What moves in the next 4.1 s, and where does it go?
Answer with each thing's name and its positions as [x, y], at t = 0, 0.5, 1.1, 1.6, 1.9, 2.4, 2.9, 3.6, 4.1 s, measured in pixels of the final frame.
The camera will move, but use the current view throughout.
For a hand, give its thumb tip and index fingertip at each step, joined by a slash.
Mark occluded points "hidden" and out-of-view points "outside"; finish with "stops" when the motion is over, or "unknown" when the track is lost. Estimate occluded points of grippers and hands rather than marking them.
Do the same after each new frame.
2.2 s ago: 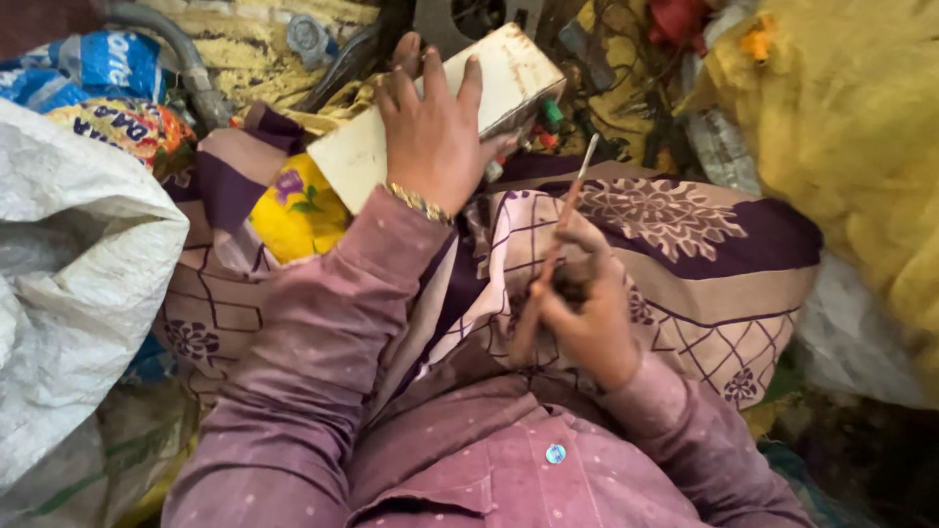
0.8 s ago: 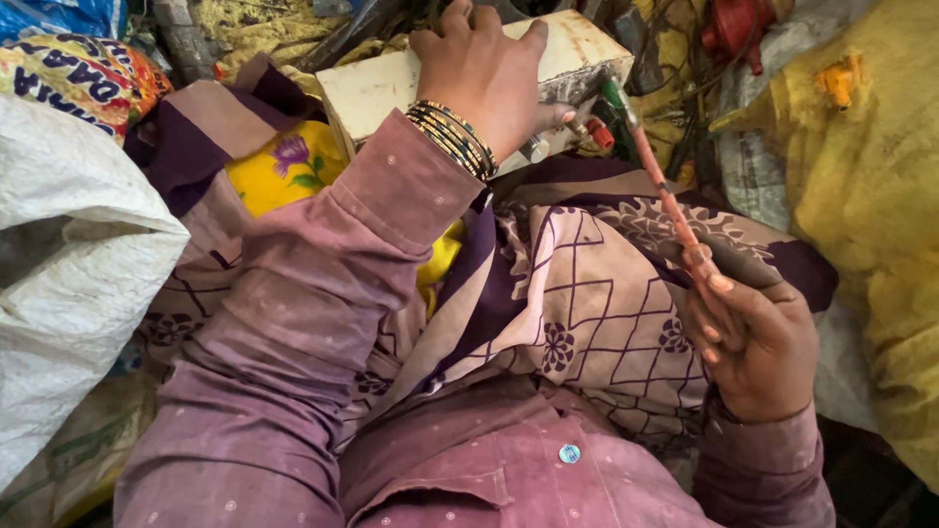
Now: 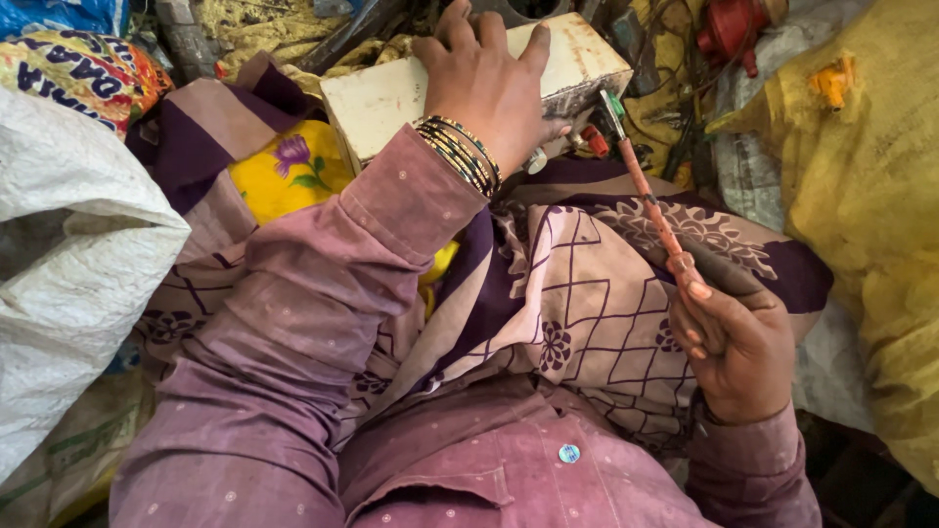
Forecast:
cream metal box with knobs: [472, 95] [475, 96] [475, 96] [473, 96] [467, 96] [457, 100] [459, 90] stops
red screwdriver: [660, 223] [662, 223] [664, 219] [663, 220] [676, 210] [696, 189] [690, 187] [693, 197] [659, 194]
left hand: [558, 131]/[540, 24] [556, 131]/[539, 22] [558, 129]/[541, 21] [558, 131]/[539, 23] [553, 119]/[553, 27] [529, 93]/[546, 34] [534, 111]/[550, 34] [543, 114]/[549, 28] [538, 104]/[544, 24]
right hand: [701, 287]/[684, 248] [702, 287]/[687, 247] [707, 287]/[691, 250] [708, 286]/[684, 250] [730, 258]/[699, 228] [751, 231]/[717, 206] [734, 242]/[759, 203] [733, 234]/[746, 241] [681, 243]/[714, 243]

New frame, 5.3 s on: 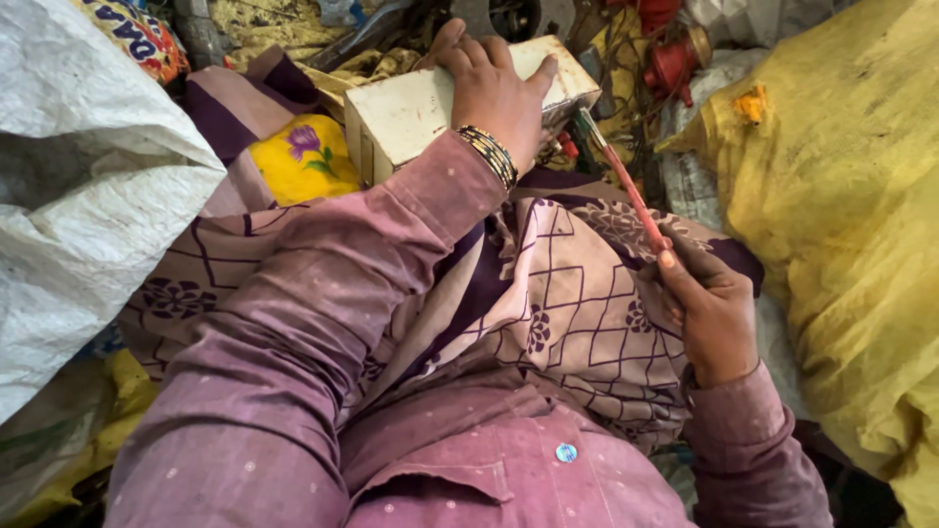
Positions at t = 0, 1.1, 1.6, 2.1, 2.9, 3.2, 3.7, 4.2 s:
red screwdriver: [640, 208] [642, 203] [643, 200] [644, 200] [650, 191] [658, 198] stops
left hand: [544, 134]/[545, 57] [545, 131]/[547, 52] [543, 125]/[548, 50] [544, 126]/[548, 51] [539, 121]/[547, 55] [536, 105]/[548, 53] [539, 112]/[547, 55] [543, 127]/[549, 53]
right hand: [665, 257]/[658, 231] [665, 251]/[662, 224] [668, 248]/[665, 219] [669, 250]/[666, 222] [671, 239]/[706, 206] [686, 247]/[688, 223] [699, 249]/[701, 228] [687, 249]/[701, 222]

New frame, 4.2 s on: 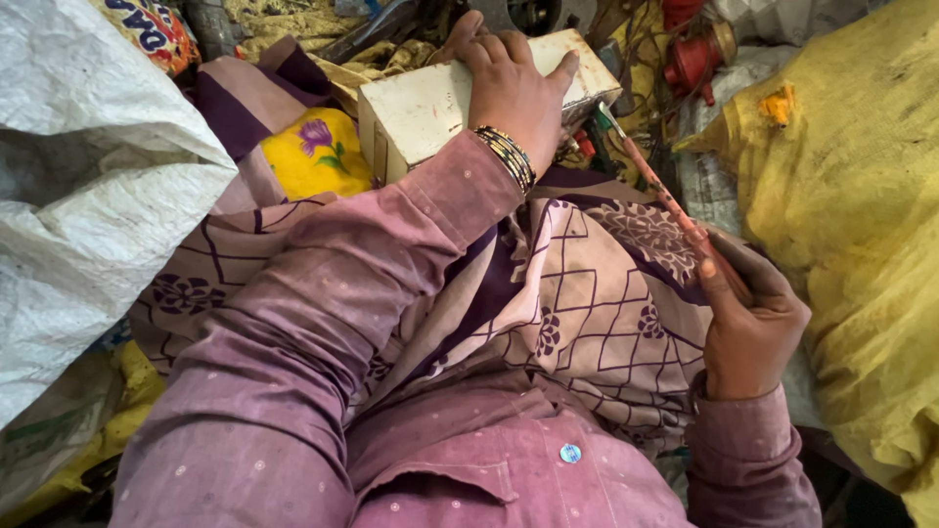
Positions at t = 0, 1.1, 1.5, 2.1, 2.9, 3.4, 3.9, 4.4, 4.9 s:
red screwdriver: [675, 207] [676, 206] [670, 205] [663, 212] [687, 208] [678, 215] [691, 209] [673, 226] [852, 220]
left hand: [559, 125]/[568, 48] [547, 94]/[566, 48] [546, 97]/[565, 50] [548, 85]/[567, 44] [556, 109]/[569, 60] [561, 106]/[575, 53] [562, 121]/[561, 50] [556, 119]/[550, 65] [566, 129]/[562, 59]
right hand: [704, 258]/[719, 231] [714, 259]/[723, 237] [710, 259]/[708, 238] [729, 255]/[707, 231] [743, 258]/[723, 234] [725, 254]/[702, 239] [765, 258]/[753, 249] [699, 273]/[726, 252] [820, 281]/[798, 239]

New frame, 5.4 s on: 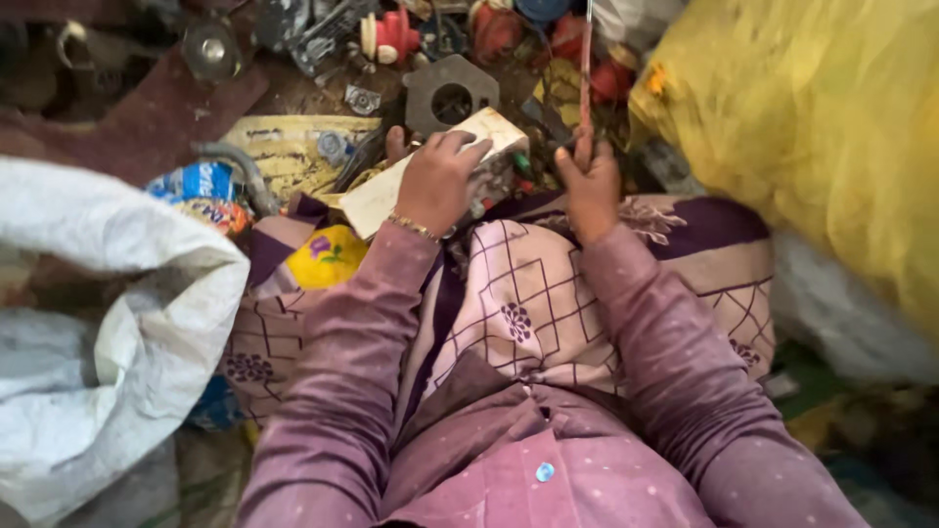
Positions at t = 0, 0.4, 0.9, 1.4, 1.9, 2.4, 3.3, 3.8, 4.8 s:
cream metal box with knobs: [436, 176] [435, 164] [443, 164] [435, 162] [406, 173] stops
red screwdriver: [585, 95] [541, 109] [538, 116] [535, 108] [547, 222] [547, 226] [549, 217] stops
left hand: [483, 179]/[491, 143] [485, 172]/[503, 147] [489, 165]/[503, 139] [478, 151]/[467, 102] [457, 170]/[431, 120] [460, 177]/[435, 121] stops
right hand: [560, 149]/[572, 134] [518, 165]/[519, 147] [514, 159]/[519, 150] [517, 159]/[528, 153] [579, 255]/[566, 234] [579, 256]/[564, 244] [575, 247]/[574, 232] [587, 245]/[574, 239] [573, 259]/[585, 239]

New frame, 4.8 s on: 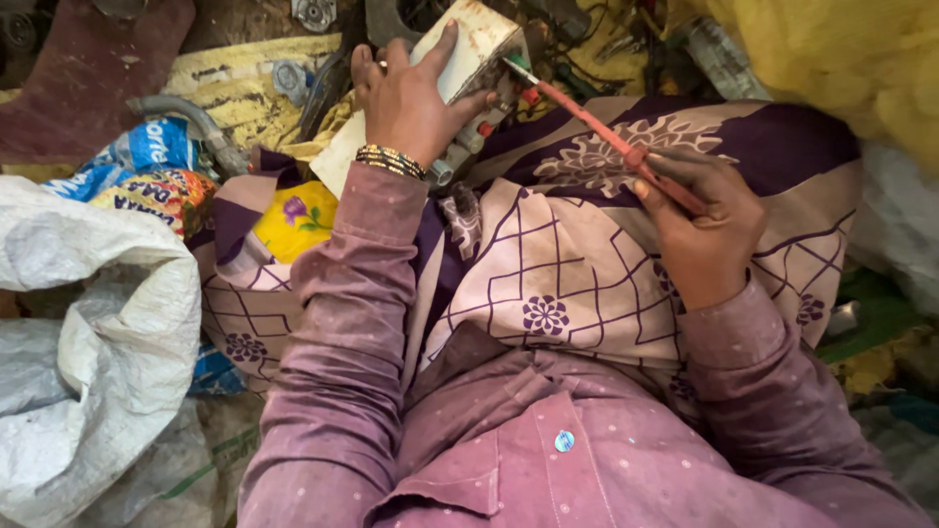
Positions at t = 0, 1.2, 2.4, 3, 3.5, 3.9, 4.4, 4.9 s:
red screwdriver: [606, 135] [601, 135] [596, 123] [619, 121] [632, 114] [626, 115] [629, 115] [634, 96]
left hand: [487, 102]/[451, 23] [487, 103]/[448, 25] [474, 96]/[441, 15] [472, 92]/[443, 9] [474, 92]/[444, 11] [476, 91]/[441, 11] [471, 91]/[441, 11] [474, 85]/[445, 0]
right hand: [638, 184]/[653, 157] [634, 184]/[652, 158] [632, 177]/[637, 158] [674, 165]/[704, 132] [701, 165]/[731, 116] [679, 168]/[707, 123] [702, 164]/[708, 128] [675, 150]/[681, 141]

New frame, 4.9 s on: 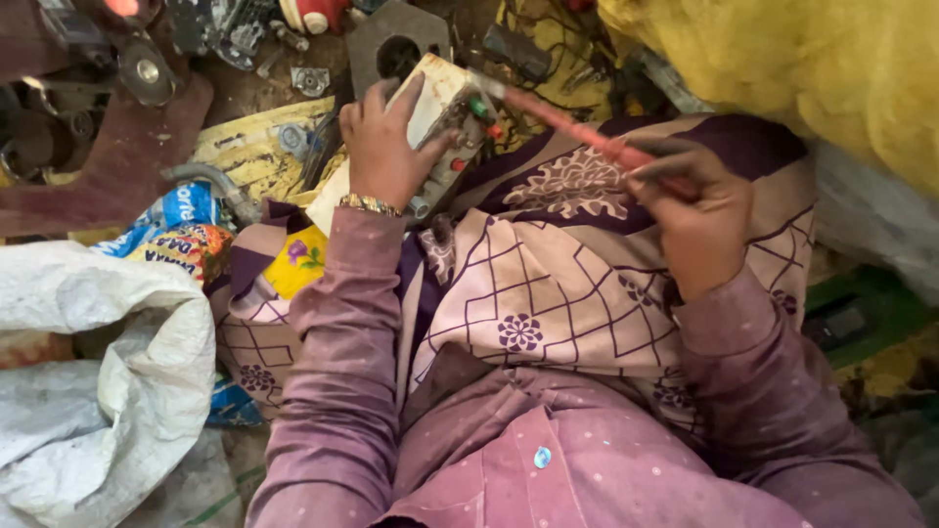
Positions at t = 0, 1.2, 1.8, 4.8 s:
cream metal box with knobs: [401, 150] [419, 145] [399, 131] hidden
red screwdriver: [587, 135] [622, 116] [630, 114] [573, 95]
left hand: [456, 139]/[421, 73] [471, 169]/[420, 81] [434, 166]/[405, 63] unknown
right hand: [633, 177]/[635, 169] [673, 159]/[680, 149] [682, 158]/[689, 149] [628, 102]/[633, 90]

